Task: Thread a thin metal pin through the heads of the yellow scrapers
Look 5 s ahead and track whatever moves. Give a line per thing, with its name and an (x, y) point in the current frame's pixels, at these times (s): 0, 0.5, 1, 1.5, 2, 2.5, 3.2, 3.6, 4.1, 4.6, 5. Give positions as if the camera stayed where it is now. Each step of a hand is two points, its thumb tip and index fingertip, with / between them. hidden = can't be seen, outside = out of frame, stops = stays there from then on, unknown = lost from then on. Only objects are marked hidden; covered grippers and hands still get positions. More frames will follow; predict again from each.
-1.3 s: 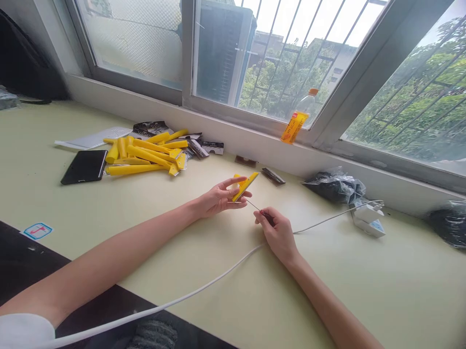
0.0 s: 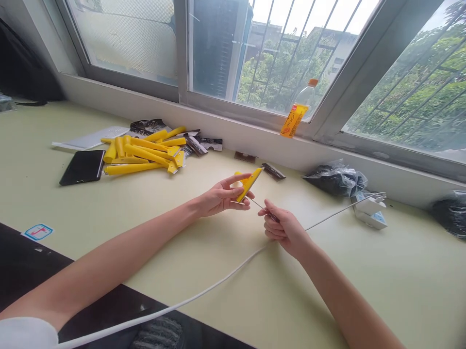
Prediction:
yellow scraper: (248, 183) (247, 186) (247, 183) (250, 188) (250, 188) (252, 190) (251, 191) (252, 192) (247, 191) (245, 189) (243, 186)
thin metal pin tool: (263, 208) (257, 208) (256, 206) (256, 208) (255, 209) (255, 208) (255, 210) (256, 207) (278, 197) (262, 207) (254, 208)
left hand: (243, 190)/(252, 175) (241, 190)/(250, 178) (241, 188)/(251, 176) (246, 194)/(254, 181) (246, 193)/(255, 181) (247, 196)/(257, 183) (247, 195)/(257, 183) (249, 196)/(255, 183) (247, 200)/(247, 187) (248, 204)/(243, 181) (249, 203)/(243, 177)
right hand: (267, 199)/(264, 215) (259, 216)/(265, 229) (262, 204)/(260, 218) (259, 214)/(265, 226) (259, 206)/(259, 220) (258, 214)/(257, 225) (254, 212)/(252, 224) (258, 209)/(256, 212) (277, 202)/(273, 205) (261, 209)/(255, 206) (256, 210)/(259, 219)

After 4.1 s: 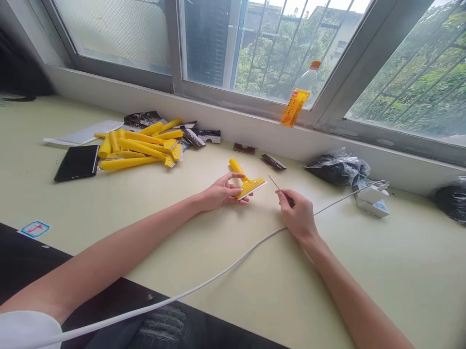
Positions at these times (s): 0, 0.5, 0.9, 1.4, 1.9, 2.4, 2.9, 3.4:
yellow scraper: (246, 182) (244, 181) (243, 178) (241, 177) (243, 177) (248, 187) (257, 188) (223, 173)
thin metal pin tool: (278, 188) (262, 198) (254, 199) (256, 200) (265, 198) (270, 199) (279, 180) (297, 177)
left hand: (247, 191)/(246, 178) (248, 195)/(242, 172) (248, 194)/(242, 169) (250, 195)/(247, 168) (249, 200)/(258, 181) (253, 205)/(259, 189) (243, 192)/(247, 186) (223, 180)/(233, 173)
right hand: (278, 193)/(274, 196) (261, 201)/(255, 197) (256, 202)/(260, 211) (254, 202)/(261, 214) (258, 196)/(258, 201) (258, 195)/(260, 200) (275, 184)/(275, 197) (292, 180)/(285, 188)

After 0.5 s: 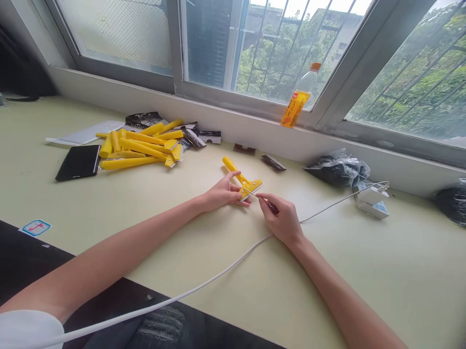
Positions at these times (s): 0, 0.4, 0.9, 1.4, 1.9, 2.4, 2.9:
yellow scraper: (244, 181) (242, 179) (241, 177) (243, 177) (247, 188) (257, 188) (224, 174)
thin metal pin tool: (261, 199) (253, 200) (256, 200) (265, 198) (270, 200) (278, 181) (297, 178)
left hand: (247, 196)/(242, 173) (248, 195)/(242, 169) (250, 195)/(247, 168) (249, 201)/(257, 182) (253, 205)/(259, 189) (243, 192)/(247, 187) (223, 180)/(233, 173)
right hand: (260, 201)/(254, 198) (256, 202)/(259, 211) (254, 202)/(261, 214) (258, 196)/(258, 202) (258, 196)/(260, 200) (274, 185)/(274, 198) (292, 181)/(285, 189)

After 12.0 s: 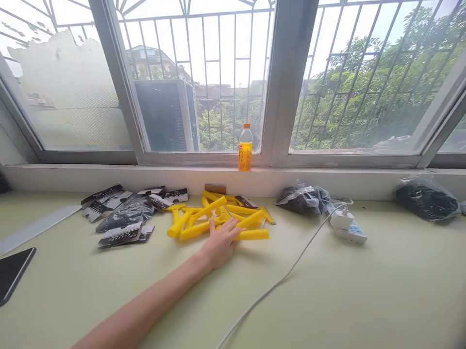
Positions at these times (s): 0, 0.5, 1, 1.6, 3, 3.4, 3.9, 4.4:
thin metal pin tool: hidden hidden outside (243, 248) (229, 249) (228, 249) (225, 257) (226, 258)
yellow scraper: (244, 235) (235, 236) (197, 273) (184, 276) (187, 279) (181, 270) (180, 270) (181, 274)
left hand: (233, 241)/(244, 237) (220, 231)/(231, 230) (199, 248)/(208, 254) (201, 248)/(193, 234) (208, 254)/(192, 258) (209, 256)/(205, 255) (210, 249)/(210, 240) (212, 251)/(209, 246)

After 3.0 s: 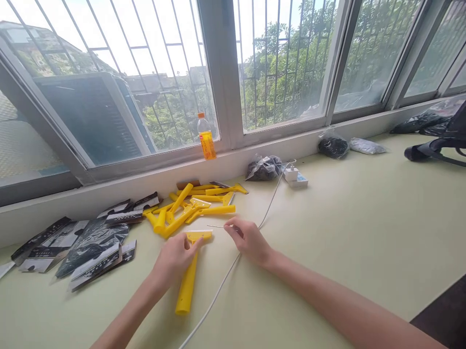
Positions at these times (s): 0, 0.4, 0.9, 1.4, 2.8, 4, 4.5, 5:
thin metal pin tool: (220, 227) (219, 227) (219, 235) stops
yellow scraper: (191, 269) (183, 264) (182, 265) (184, 267) stops
left hand: (203, 240)/(189, 251) (205, 241)/(200, 243) (203, 235)/(201, 229) (206, 236)/(201, 234) (208, 237)/(207, 241) (210, 236)/(206, 242) (210, 236)/(207, 242) (208, 238)/(204, 244)
right hand: (227, 228)/(226, 233) (227, 227)/(226, 235) (225, 232)/(228, 242) (226, 232)/(231, 242) (226, 236)/(232, 245) (227, 233)/(231, 244) (226, 233)/(230, 243) (228, 232)/(233, 247)

